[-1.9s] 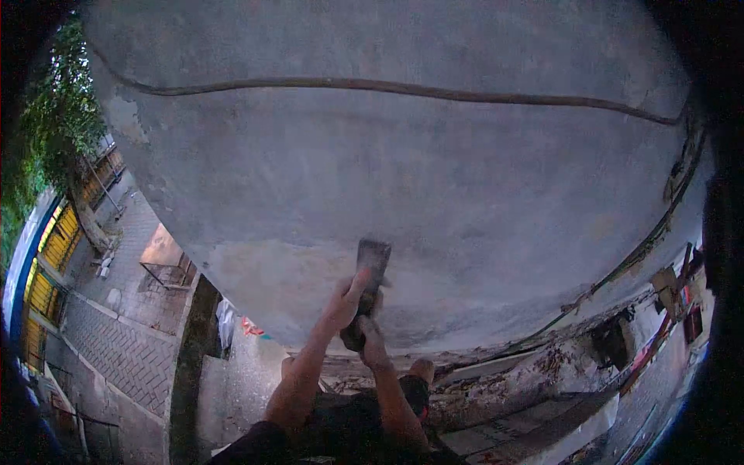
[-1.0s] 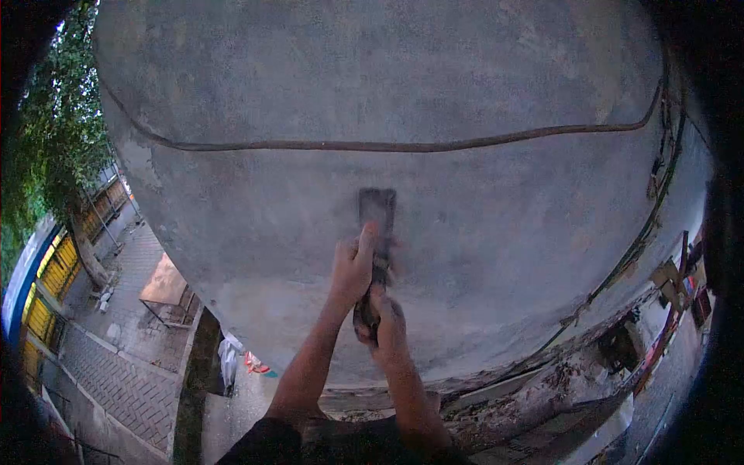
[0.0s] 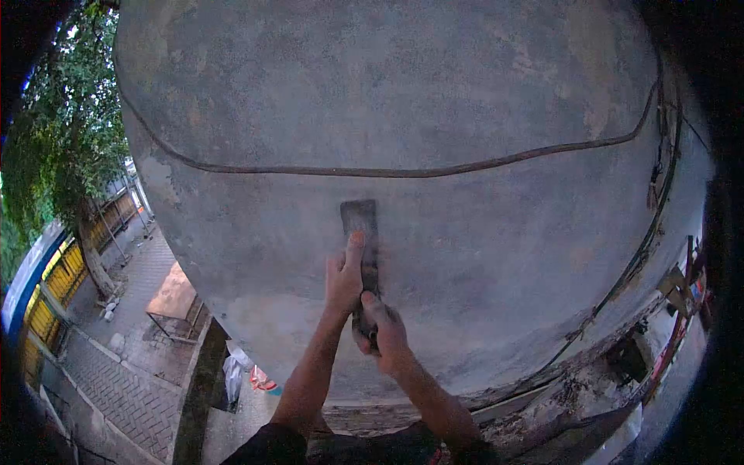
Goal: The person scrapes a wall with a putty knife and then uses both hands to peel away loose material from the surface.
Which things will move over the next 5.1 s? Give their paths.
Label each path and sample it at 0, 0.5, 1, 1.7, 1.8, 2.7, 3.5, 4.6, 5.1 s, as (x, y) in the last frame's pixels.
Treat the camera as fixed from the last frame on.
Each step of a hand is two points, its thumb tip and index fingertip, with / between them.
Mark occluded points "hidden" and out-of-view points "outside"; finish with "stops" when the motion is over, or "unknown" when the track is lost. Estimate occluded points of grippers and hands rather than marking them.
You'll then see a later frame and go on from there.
putty knife with black and yellow handle: (365, 273) (361, 275) (364, 271) (390, 280) (392, 269) (390, 278) (363, 262) (405, 395) (329, 345)
left hand: (354, 240)/(367, 258) (351, 234)/(371, 257) (353, 230)/(375, 252) (386, 239)/(406, 254) (385, 230)/(407, 248) (376, 245)/(404, 259) (346, 234)/(361, 252) (269, 397)/(277, 398) (306, 332)/(319, 329)
right hand: (370, 295)/(362, 317) (363, 303)/(353, 324) (371, 299)/(361, 322) (400, 303)/(381, 324) (401, 297)/(382, 317) (409, 310)/(390, 321) (366, 311)/(378, 281) (400, 403)/(406, 395) (345, 375)/(345, 359)

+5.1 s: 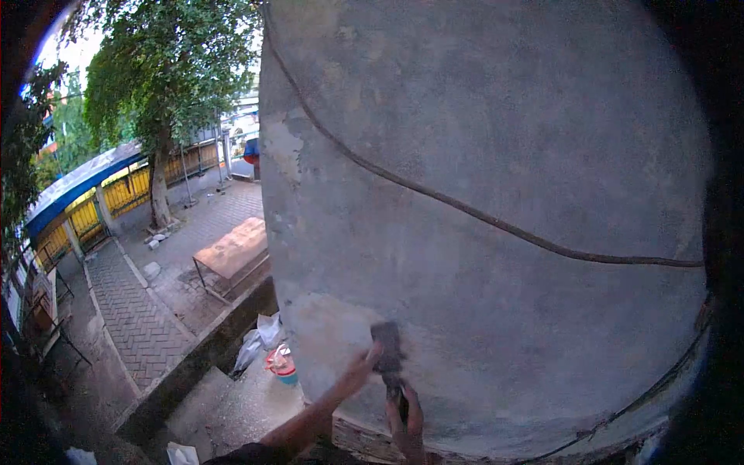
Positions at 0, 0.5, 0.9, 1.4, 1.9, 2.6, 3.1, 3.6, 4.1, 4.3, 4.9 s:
putty knife with black and yellow handle: (392, 370) (350, 191) (336, 193) (335, 174) (339, 171) (343, 195) (469, 185) (401, 106) (391, 112) (391, 116) (376, 131)
left hand: (377, 351)/(386, 351) (342, 140)/(363, 160) (340, 142)/(348, 167) (338, 125)/(344, 154) (341, 130)/(349, 159) (334, 150)/(352, 174) (348, 218)/(351, 184) (390, 111)/(386, 73) (370, 114)/(377, 76) (376, 127)/(378, 93) (364, 148)/(362, 132)
right hand: (394, 402)/(400, 387) (356, 225)/(333, 250) (332, 213)/(309, 234) (329, 198)/(302, 231) (341, 193)/(314, 228) (349, 219)/(329, 246) (484, 246)/(493, 198) (414, 148)/(425, 110) (386, 139)/(400, 94) (387, 156)/(396, 110) (388, 192)/(385, 155)

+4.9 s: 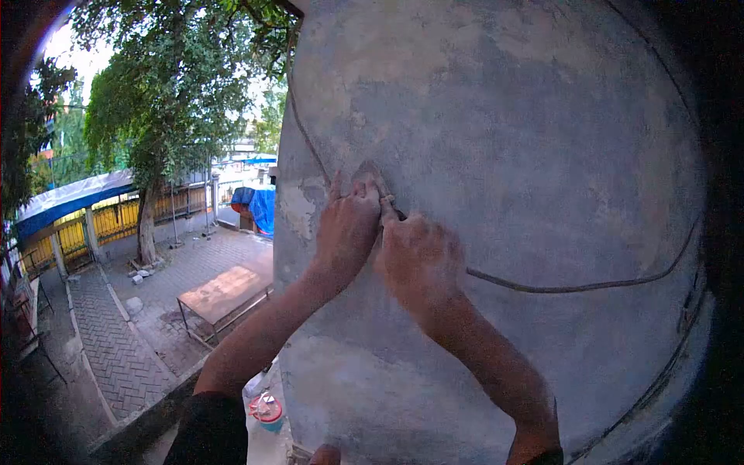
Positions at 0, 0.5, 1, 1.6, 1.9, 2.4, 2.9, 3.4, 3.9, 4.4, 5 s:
putty knife with black and yellow handle: (385, 203) (392, 218) (380, 207) (357, 179) (355, 191) (352, 188) (340, 163) (334, 154) (330, 146) (336, 142) (328, 136)
left hand: (374, 215)/(372, 202) (378, 218)/(375, 195) (368, 213)/(365, 189) (353, 197)/(351, 181) (347, 203)/(346, 193) (342, 186)/(345, 170) (332, 160)/(332, 146) (326, 173)/(332, 154) (322, 166)/(323, 150) (330, 152)/(333, 132) (322, 158)/(328, 139)
right hand: (394, 249)/(393, 222) (394, 250)/(394, 223) (378, 251)/(384, 217) (358, 218)/(362, 181) (353, 229)/(359, 201) (344, 214)/(348, 182) (340, 196)/(349, 183) (326, 203)/(338, 178) (325, 186)/(331, 166) (337, 184)/(350, 144) (325, 156)/(335, 142)

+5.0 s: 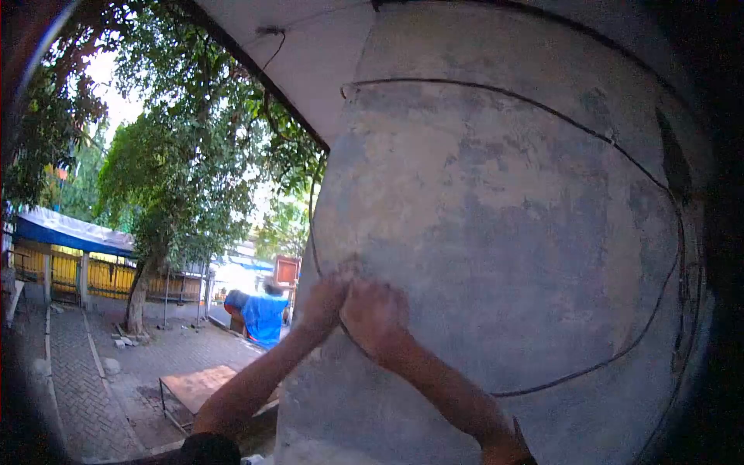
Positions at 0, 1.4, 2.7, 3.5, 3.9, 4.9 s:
putty knife with black and yellow handle: (352, 279) (366, 358) outside outside outside outside
left hand: (344, 294)/(349, 279) (362, 362)/(363, 342) outside outside outside outside
right hand: (354, 298)/(359, 286) (373, 400)/(386, 378) outside outside outside outside

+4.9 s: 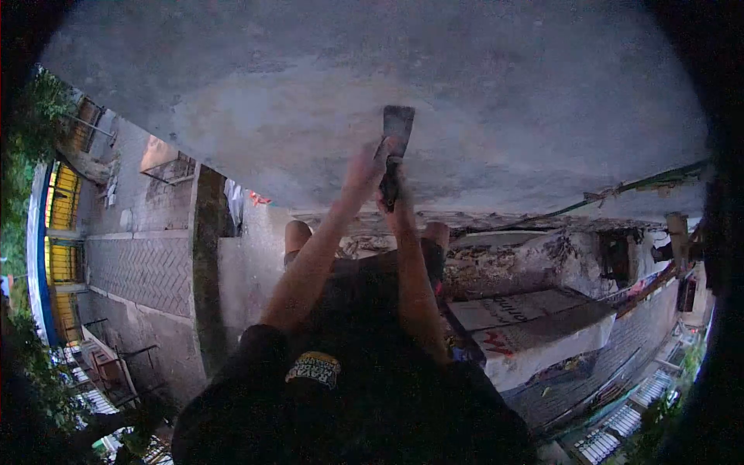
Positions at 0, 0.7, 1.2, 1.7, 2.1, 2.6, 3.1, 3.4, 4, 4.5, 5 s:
putty knife with black and yellow handle: (393, 156) (392, 137) (387, 152) (378, 157) (379, 152) (383, 147) (376, 140) (368, 143) stops
left hand: (387, 140)/(381, 140) (389, 122)/(390, 132) (383, 135)/(379, 148) (373, 142)/(373, 151) (375, 135)/(374, 148) (378, 131)/(370, 142) (369, 122)/(373, 134) (363, 120)/(369, 138) (365, 120)/(364, 136) (362, 121)/(362, 136) (363, 126)/(364, 135)
right hand: (398, 166)/(382, 172) (403, 158)/(390, 164) (396, 163)/(384, 175) (388, 166)/(374, 178) (388, 165)/(377, 178) (391, 164)/(379, 172) (390, 160)/(378, 173) (380, 159)/(367, 172) (379, 157)/(366, 174) (381, 159)/(367, 175) (380, 159)/(367, 168)

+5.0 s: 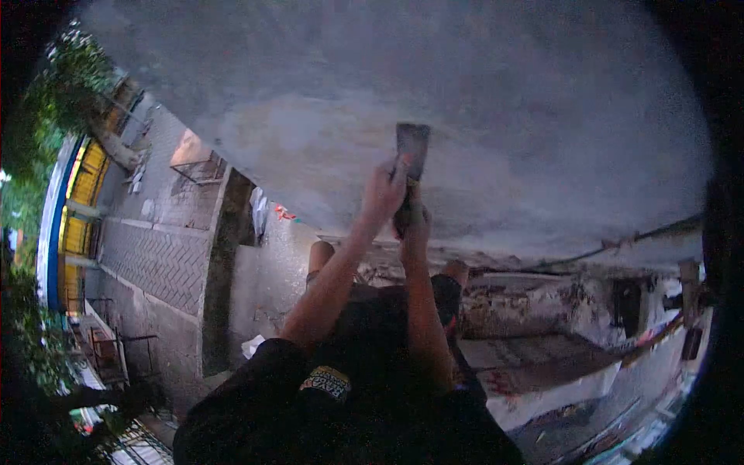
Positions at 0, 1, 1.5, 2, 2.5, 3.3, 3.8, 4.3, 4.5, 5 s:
putty knife with black and yellow handle: (408, 178) (390, 240) (406, 213) (415, 208) (417, 208) (417, 209) (418, 207) (417, 208) (415, 210) (410, 208)
left hand: (406, 162)/(404, 170) (377, 230)/(381, 238) (406, 198)/(411, 215) (415, 188)/(416, 209) (420, 189)/(420, 210) (422, 191)/(419, 213) (413, 190)/(416, 211) (414, 190)/(412, 204) (417, 190)/(413, 203) (409, 187)/(414, 208)
right hand: (417, 195)/(403, 202) (388, 243)/(383, 250) (387, 248)/(390, 252) (402, 238)/(404, 241) (401, 238)/(402, 240) (402, 235)/(402, 234) (402, 234)/(404, 234) (405, 233)/(405, 233) (402, 234)/(402, 233) (397, 234)/(398, 235)

